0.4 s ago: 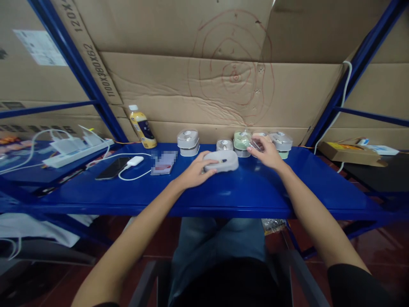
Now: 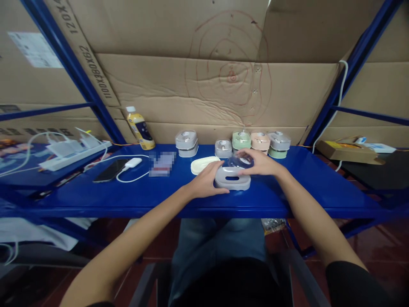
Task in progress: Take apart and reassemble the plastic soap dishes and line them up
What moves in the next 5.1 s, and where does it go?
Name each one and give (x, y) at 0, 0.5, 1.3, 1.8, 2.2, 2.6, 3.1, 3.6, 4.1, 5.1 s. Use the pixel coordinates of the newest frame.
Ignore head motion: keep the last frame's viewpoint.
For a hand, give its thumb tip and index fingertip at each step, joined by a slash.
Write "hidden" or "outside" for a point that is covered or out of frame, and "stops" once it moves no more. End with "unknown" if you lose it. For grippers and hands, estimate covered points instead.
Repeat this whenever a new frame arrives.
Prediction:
clear soap dish lid: (240, 161) (228, 173) (228, 175) (234, 163) (225, 171) (225, 171) (199, 160) (207, 149) (206, 145) (206, 145)
gray slotted soap dish insert: (232, 178) (227, 179) (227, 180) (232, 170) (225, 177) (225, 176) (199, 165) (207, 154) (206, 150) (206, 150)
cream soap dish base: (203, 164) (207, 165) (208, 166) (210, 173) (232, 187) (231, 187) hidden hidden hidden hidden
clear soap dish lid: (186, 136) (186, 136) (186, 136) (186, 136) (186, 136) (186, 136) (186, 136) (186, 136) (190, 136) (230, 165)
gray slotted soap dish insert: (186, 142) (186, 142) (186, 142) (186, 142) (186, 142) (186, 142) (186, 142) (186, 142) (191, 140) (228, 176)
left hand: (229, 193)/(226, 162) (210, 186)/(205, 159) (209, 178)/(207, 163) (214, 183)/(211, 158) (225, 192)/(223, 161) (224, 188)/(224, 163) (204, 174)/(187, 161) (210, 161)/(201, 150) (196, 142)/(179, 131) (223, 188)/(224, 157)
right hand: (237, 174)/(235, 157) (223, 188)/(220, 167) (229, 194)/(220, 166) (233, 184)/(225, 156) (226, 189)/(216, 163) (223, 184)/(219, 163) (227, 174)/(226, 159) (226, 176)/(224, 165) (225, 176)/(225, 168) (230, 177)/(226, 154)

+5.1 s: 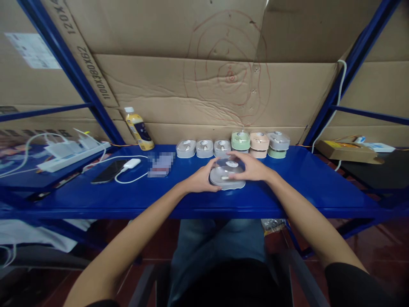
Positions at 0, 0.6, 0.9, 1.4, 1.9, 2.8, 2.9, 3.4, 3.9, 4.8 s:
clear soap dish lid: (229, 165) (250, 149) (233, 172) (220, 168) (243, 155) (246, 148) (247, 149) (226, 169) (226, 170) (223, 136)
gray slotted soap dish insert: (226, 177) (214, 157) (195, 142) (198, 144) (206, 153) (220, 168) (220, 169) (226, 175) (227, 175) (224, 140)
left hand: (222, 189)/(223, 157) (209, 166)/(211, 162) (195, 152)/(196, 149) (197, 153)/(198, 150) (205, 160)/(204, 157) (211, 177)/(219, 167) (210, 179)/(219, 167) (223, 187)/(225, 156) (225, 188)/(227, 159) (229, 145)/(212, 133)
right hand: (229, 177)/(225, 154) (242, 153)/(242, 147) (238, 186)/(226, 165) (221, 182)/(215, 162) (241, 165)/(237, 153) (240, 152)/(239, 147) (238, 155)/(237, 148) (224, 183)/(219, 164) (227, 183)/(220, 162) (254, 137)/(244, 139)

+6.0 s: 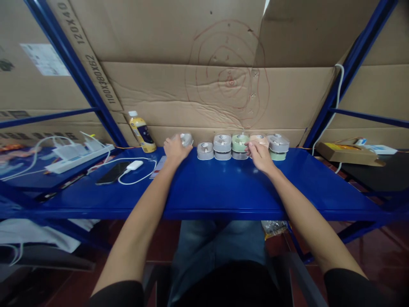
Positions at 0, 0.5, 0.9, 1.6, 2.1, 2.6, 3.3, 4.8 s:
clear soap dish lid: (185, 139) (225, 173) (250, 150) (250, 148) (234, 165) (247, 145) (225, 172) (197, 135)
gray slotted soap dish insert: (186, 143) (225, 178) (225, 177) (212, 161) (196, 167) (223, 171) (224, 178) (197, 139)
left hand: (191, 147)/(181, 137) (220, 191)/(227, 157) (218, 190)/(228, 171) (210, 172)/(210, 168) (198, 176)/(195, 172) (219, 183)/(220, 176) (221, 192)/(216, 158) (202, 145)/(186, 138)
right hand: (248, 143)/(242, 147) (226, 190)/(218, 158) (241, 157)/(241, 147) (243, 152)/(245, 145) (235, 177)/(231, 159) (240, 153)/(244, 140) (226, 185)/(220, 165) (298, 133)/(296, 134)

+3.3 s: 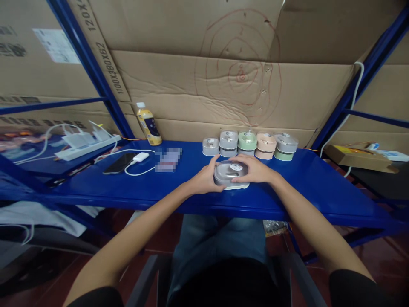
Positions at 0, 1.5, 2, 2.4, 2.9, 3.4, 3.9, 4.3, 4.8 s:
gray slotted soap dish insert: (211, 148) (211, 148) (212, 152) (200, 151) (191, 150) stops
clear soap dish lid: (229, 136) (229, 136) (229, 136) (216, 136) (208, 135) stops
gray slotted soap dish insert: (229, 142) (229, 142) (229, 142) (216, 141) (208, 140) stops
clear soap dish lid: (231, 169) (204, 130) (210, 136) (199, 135) (191, 135) stops
gray slotted soap dish insert: (231, 175) (204, 135) (211, 141) (199, 140) (190, 140) stops
clear soap dish lid: (287, 140) (287, 140) (285, 140) (271, 139) (263, 138) (273, 124) (230, 169) (230, 168) (257, 142)
gray slotted soap dish insert: (287, 145) (287, 145) (284, 145) (271, 144) (263, 143) (271, 127) (230, 174) (230, 173) (229, 164)
cream soap dish base: hidden hidden hidden hidden hidden (269, 129) (231, 184) (234, 185) (231, 177)
green slotted soap dish insert: (284, 156) (284, 156) (281, 156) (269, 155) (259, 154) (262, 152) stops
clear soap dish lid: (267, 139) (267, 139) (267, 139) (253, 137) (244, 138) stops
pink slotted soap dish insert: (267, 144) (267, 144) (267, 144) (253, 142) (244, 143) stops
gray soap dish: (228, 153) (228, 153) (228, 153) (215, 153) (207, 152) stops
green soap dish: (247, 141) (247, 141) (247, 141) (234, 140) (226, 140) stops
gray soap dish: (246, 153) (246, 153) (246, 153) (233, 153) (225, 153) stops
pink soap dish: (264, 154) (264, 154) (264, 154) (251, 154) (243, 154) stops
left hand: (225, 189)/(222, 154) (208, 140)/(192, 133) (211, 134)/(201, 133) (197, 134)/(190, 133) (183, 134)/(178, 134) (217, 148)/(216, 144) (224, 183)/(227, 159) (229, 185)/(231, 157) (223, 170)/(226, 167)
right hand: (231, 183)/(225, 162) (307, 134)/(305, 135) (293, 135)/(285, 137) unknown

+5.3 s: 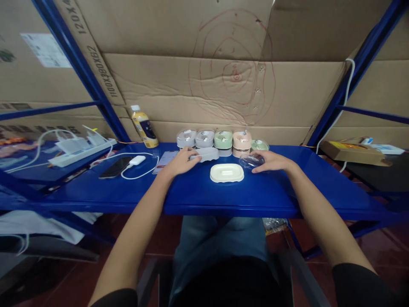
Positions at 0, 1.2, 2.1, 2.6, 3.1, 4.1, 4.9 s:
clear soap dish lid: (251, 159) (257, 146) (229, 169) (291, 158) (275, 146) stops
gray slotted soap dish insert: (205, 154) (229, 168) (228, 174) (292, 163) (275, 151) stops
cream soap dish base: (227, 173) (227, 173) (236, 184) hidden hidden hidden hidden
clear soap dish lid: (259, 144) (259, 144) (259, 144) (259, 144) (259, 144) (241, 169) (249, 157)
green slotted soap dish insert: (260, 148) (260, 148) (260, 148) (260, 148) (260, 148) (240, 174) (209, 155)
cream soap dish base: hidden hidden hidden hidden hidden (249, 186) (230, 181)
left hand: (201, 158)/(200, 158) (228, 177)/(225, 169) (230, 188)/(224, 155) (227, 180)/(223, 158) (226, 181)/(223, 160) (227, 190)/(226, 159) (211, 162)/(208, 159)
right hand: (251, 172)/(247, 158) (248, 155)/(251, 143) (229, 183)/(225, 161) (283, 162)/(292, 154) (277, 141)/(282, 142) (238, 180)/(239, 160) (245, 164)/(246, 153)

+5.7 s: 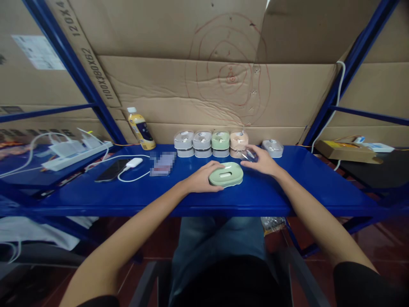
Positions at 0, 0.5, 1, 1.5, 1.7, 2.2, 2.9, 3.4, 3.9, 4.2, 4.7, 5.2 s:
clear soap dish lid: (248, 154) (227, 173) (233, 172) (259, 158) (256, 147) (256, 146) (256, 145) (256, 145) (256, 145) (256, 145) (256, 145) hidden
green slotted soap dish insert: (226, 175) (222, 178) (229, 176) (256, 162) (254, 152) (254, 148) stops
clear soap dish lid: (239, 137) (239, 137) (239, 137) (239, 137) (239, 137) (238, 138) (225, 175) (228, 161) (247, 152) (245, 155) (246, 161) (250, 150)
pink slotted soap dish insert: (239, 142) (239, 142) (239, 142) (239, 142) (239, 142) (236, 143) (225, 180) (223, 175) (224, 172) (208, 157) (205, 158) (226, 171)
left hand: (223, 190)/(227, 167) (224, 193)/(224, 156) (222, 184)/(219, 156) (218, 176)/(217, 161) (218, 176)/(218, 161) (219, 177)/(218, 162) (222, 193)/(223, 162) (223, 185)/(221, 158) (221, 177)/(223, 172) (209, 162)/(208, 159) (205, 164)/(201, 161) (222, 182)/(221, 172)
right hand: (240, 164)/(242, 147) (229, 191)/(215, 166) (236, 190)/(225, 165) (261, 173)/(260, 154) (259, 160)/(259, 146) (237, 151)/(236, 137) (239, 192)/(228, 167) (231, 172)/(225, 156) (243, 159)/(243, 149) (243, 163)/(242, 152) (244, 170)/(244, 157) (244, 160)/(246, 146)

